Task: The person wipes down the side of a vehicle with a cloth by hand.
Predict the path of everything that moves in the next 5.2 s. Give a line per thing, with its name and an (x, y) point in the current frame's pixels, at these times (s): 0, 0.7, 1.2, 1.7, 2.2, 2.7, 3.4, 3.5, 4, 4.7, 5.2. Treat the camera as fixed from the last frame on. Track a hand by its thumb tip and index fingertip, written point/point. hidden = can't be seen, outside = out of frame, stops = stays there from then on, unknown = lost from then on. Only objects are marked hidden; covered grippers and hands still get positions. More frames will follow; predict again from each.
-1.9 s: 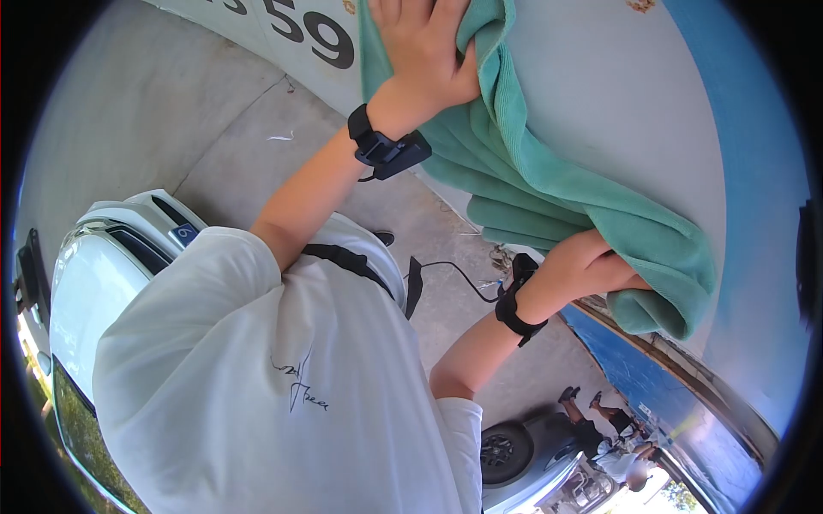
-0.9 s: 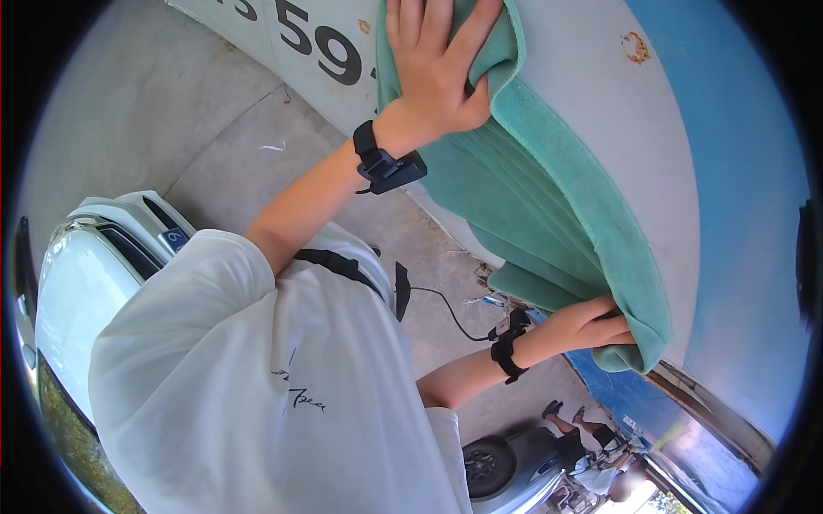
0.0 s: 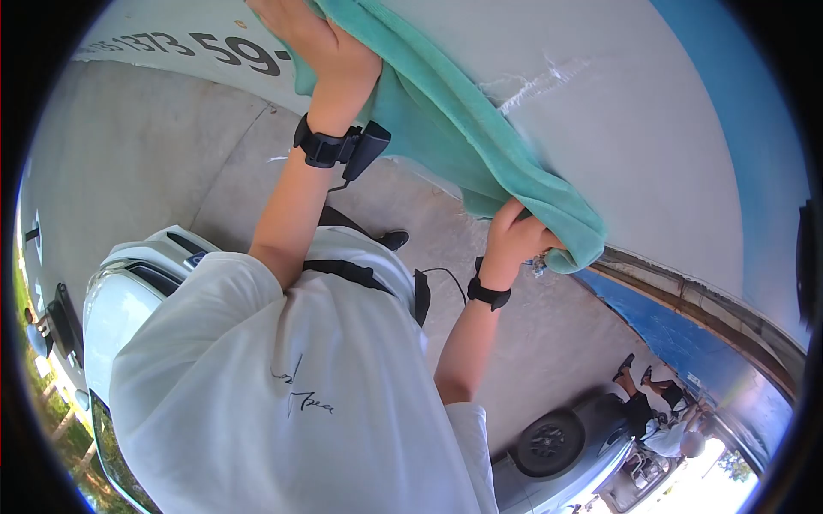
green cleaning cloth: (450, 128) (467, 151) (451, 143) (437, 134) (447, 134) (454, 134) (443, 135) (449, 137) (443, 135) (453, 132) (448, 137)
left hand: outside (413, 46)/outside (420, 59)/(391, 5) (406, 45)/outside (399, 53)/outside (397, 52)/(390, 2) stops
right hand: (522, 190)/(552, 184) (555, 221)/(609, 231) (580, 214)/(629, 240) (538, 195)/(574, 194) (554, 192)/(598, 207) (585, 198)/(626, 213) (558, 197)/(599, 202) (558, 198)/(596, 205) (568, 192)/(616, 206) (596, 197)/(636, 208) (568, 198)/(602, 195)

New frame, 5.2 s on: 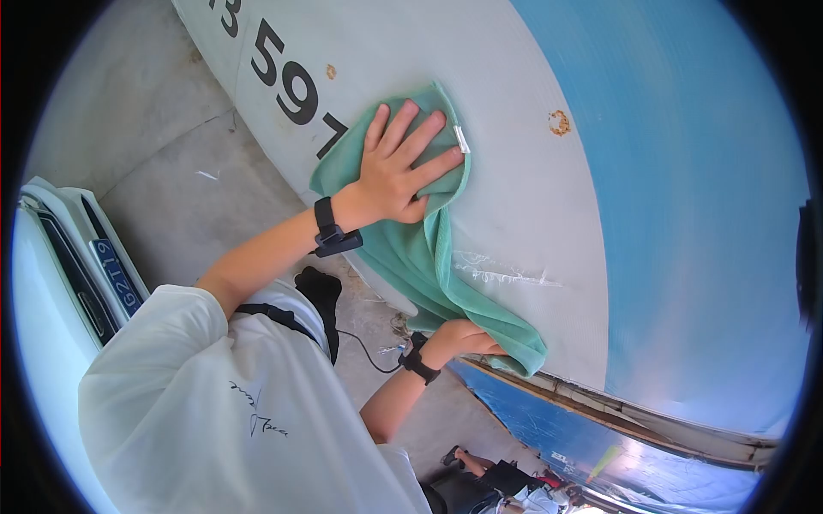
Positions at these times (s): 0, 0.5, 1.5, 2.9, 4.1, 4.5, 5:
green cleaning cloth: (424, 257) (410, 253) (431, 260) (442, 263) (423, 257) (428, 259) (432, 264)
right hand: (487, 318)/(510, 318) (471, 294)/(506, 296) (515, 327)/(544, 331) (539, 333)/(568, 336) (489, 308)/(522, 303) (492, 310)/(533, 313) (515, 319)/(550, 328)

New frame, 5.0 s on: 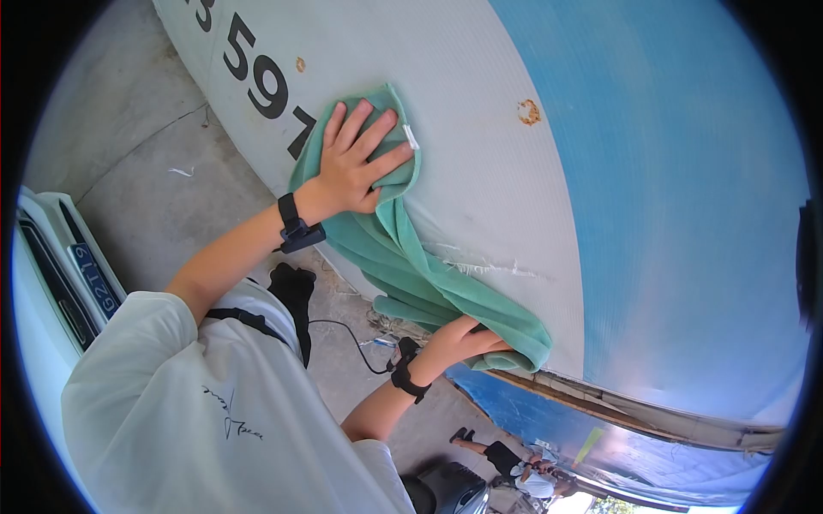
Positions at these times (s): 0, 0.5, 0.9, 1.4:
green cleaning cloth: (401, 254) (389, 250) (408, 262) (422, 270)
left hand: (385, 176)/(414, 148) (388, 177)/(411, 147) (397, 180)/(411, 141) (418, 194)/(413, 132)
right hand: (488, 308)/(524, 317) (466, 297)/(501, 303) (466, 284)/(512, 289) (462, 297)/(491, 296)

